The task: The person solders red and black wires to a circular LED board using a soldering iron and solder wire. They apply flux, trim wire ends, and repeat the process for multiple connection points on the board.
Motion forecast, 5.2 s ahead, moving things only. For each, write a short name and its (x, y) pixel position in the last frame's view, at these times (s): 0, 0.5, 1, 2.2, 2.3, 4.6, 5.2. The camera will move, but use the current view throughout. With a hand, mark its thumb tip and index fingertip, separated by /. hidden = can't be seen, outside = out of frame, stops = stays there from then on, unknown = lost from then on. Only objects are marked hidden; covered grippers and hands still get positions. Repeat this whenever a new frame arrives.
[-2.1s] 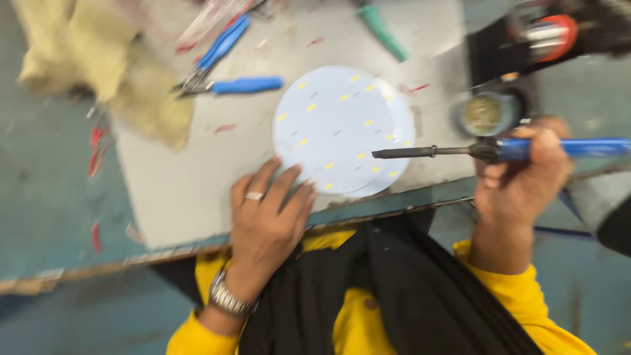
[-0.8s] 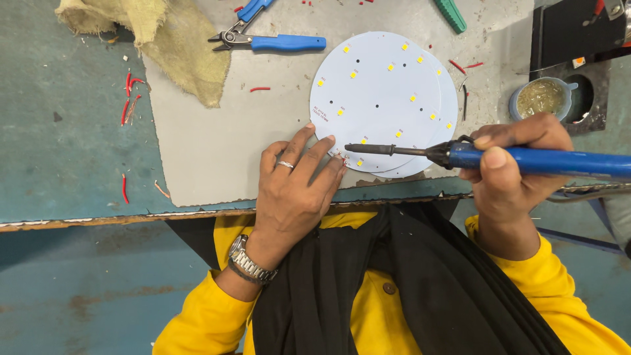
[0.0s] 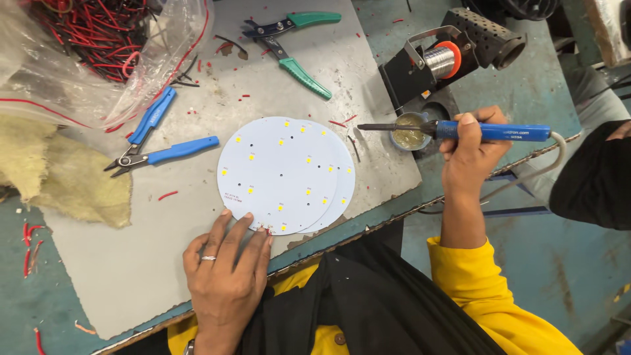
blue soldering iron: (456, 130) (445, 129) (470, 120) (386, 183) (385, 185) hidden hidden
round LED board with red leads: (278, 176) (278, 176) (278, 176) (278, 176) (278, 176) (278, 176) (265, 152)
left hand: (264, 242)/(258, 235) (266, 239)/(259, 232) (271, 234)/(264, 227) (278, 227)/(271, 220) (278, 226)/(270, 221) (203, 239)/(196, 221) (234, 139)/(204, 126)
right hand: (468, 116)/(466, 127) (456, 113)/(453, 124) (493, 106)/(477, 117) (373, 182)/(383, 179) (370, 184)/(379, 181) (534, 98)/(515, 100) (335, 185)/(332, 146)

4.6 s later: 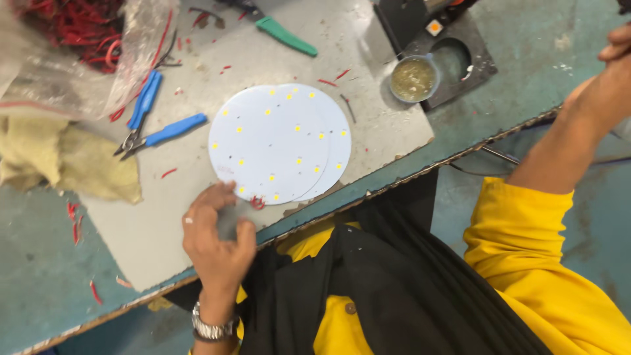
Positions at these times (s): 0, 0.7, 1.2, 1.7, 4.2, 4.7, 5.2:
round LED board with red leads: (269, 145) (278, 127) outside outside stops
round LED board: (339, 146) (339, 146) (274, 141) (280, 144) (287, 149) (293, 146) (293, 146)
short red wire: hidden hidden hidden hidden hidden (211, 172) (268, 184)
left hand: (237, 214)/(228, 198) (255, 115)/(224, 105) outside unknown
right hand: outside/(615, 16) (363, 153)/(356, 111) (366, 124)/(367, 96) (358, 157)/(349, 139) (348, 160)/(346, 148) unknown

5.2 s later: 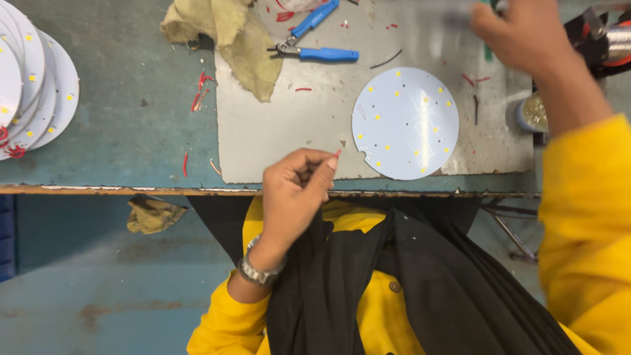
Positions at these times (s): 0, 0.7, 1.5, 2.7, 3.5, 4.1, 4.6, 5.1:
green-handled wire stripper: hidden (574, 201) (489, 208) (455, 230) (456, 244) (479, 29) (501, 13) (501, 13)
short red wire: (337, 154) (433, 117) (455, 147) (446, 204) (455, 217) (414, 196) (415, 197) (405, 187)
left hand: (332, 163)/(336, 159) (422, 124)/(414, 127) (443, 154)/(437, 154) (436, 208)/(436, 206) (443, 222)/(445, 220) (404, 204)/(396, 202) (403, 198)/(405, 195) (396, 188)/(395, 184)

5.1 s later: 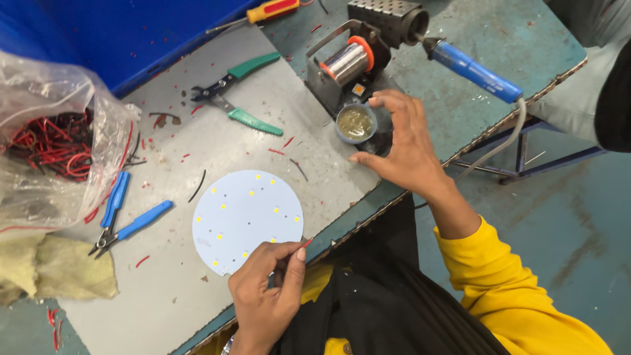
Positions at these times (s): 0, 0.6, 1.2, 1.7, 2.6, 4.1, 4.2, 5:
small blue flux cup: (356, 123) (356, 123) (340, 202) (328, 222) (332, 215) (327, 235) (327, 235) (314, 140)
short red wire: (307, 244) (307, 243) (324, 231) (326, 232) (317, 236) (307, 235) (305, 233) (267, 241)
left hand: (300, 250)/(297, 247) (299, 251)/(298, 248) (318, 243)/(314, 243) (325, 245)/(319, 243) (311, 245)/(310, 242) (298, 240)/(299, 240) (297, 238)/(298, 239) (261, 249)/(259, 246)
right hand: (357, 161)/(377, 102) (369, 157)/(399, 95) (341, 217)/(376, 182) (336, 233)/(371, 205) (343, 231)/(379, 174) (341, 238)/(368, 210) (341, 239)/(366, 211) (333, 159)/(350, 106)

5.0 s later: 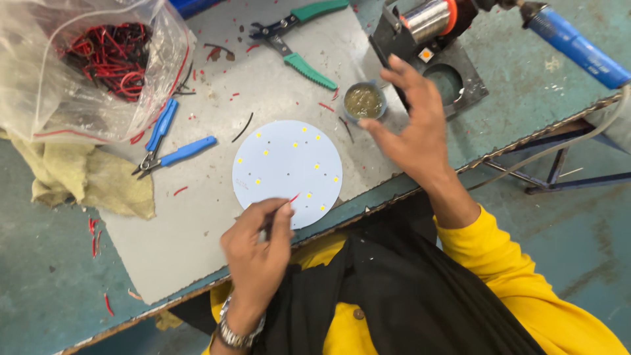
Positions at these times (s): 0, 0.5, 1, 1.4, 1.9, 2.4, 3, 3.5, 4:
blue soldering iron: (557, 32) (577, 34) (488, 102) (418, 156) (452, 135) (388, 194) (335, 209) (283, 237) (435, 160)
small blue flux cup: (364, 102) (346, 115) stops
short red wire: (293, 199) (275, 213) (279, 225) (294, 221) (292, 225) (296, 218) stops
left hand: (286, 205)/(285, 202) (267, 220)/(264, 217) (274, 231)/(271, 229) (290, 226)/(287, 227) (288, 227)/(285, 224) (293, 224)/(290, 223) (297, 227)/(295, 215) (297, 225)/(294, 215) (294, 228)/(291, 220)
right hand: (371, 129)/(403, 74) (565, 31)/(600, 10) (594, 92)/(578, 96) (479, 125)/(455, 137) (518, 102)/(486, 113) (453, 166)/(454, 152) (404, 182)/(404, 173) (373, 198)/(375, 187) (504, 133)/(496, 133)

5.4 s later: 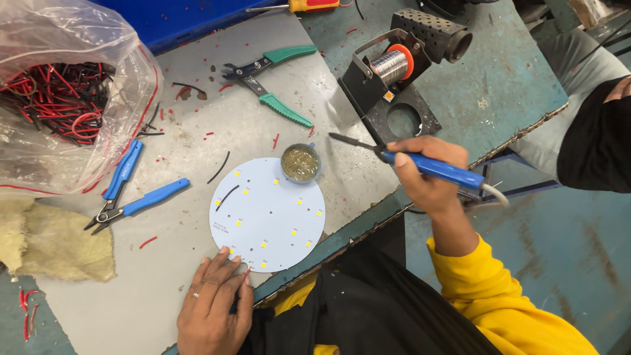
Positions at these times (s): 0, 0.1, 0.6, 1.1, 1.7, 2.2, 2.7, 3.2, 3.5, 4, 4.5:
blue soldering iron: (409, 162) (398, 154) (395, 144) (430, 151) (388, 185) (380, 205) (384, 198) (372, 210) (364, 229) (368, 217) (370, 212)
left hand: (243, 278)/(242, 277) (243, 278)/(242, 277) (242, 280)/(241, 278) (244, 273)/(242, 270) (265, 254)/(259, 246) (269, 252)/(263, 245) (269, 250)/(263, 247) stops
right hand: (399, 156)/(399, 149) (393, 147)/(388, 143) (397, 134)/(389, 133) (438, 141)/(428, 139) (400, 175)/(389, 179) (377, 200)/(377, 196) (380, 197)/(378, 192) (362, 211)/(364, 202) (347, 233)/(350, 219) (357, 220)/(373, 206) (359, 215)/(365, 200)

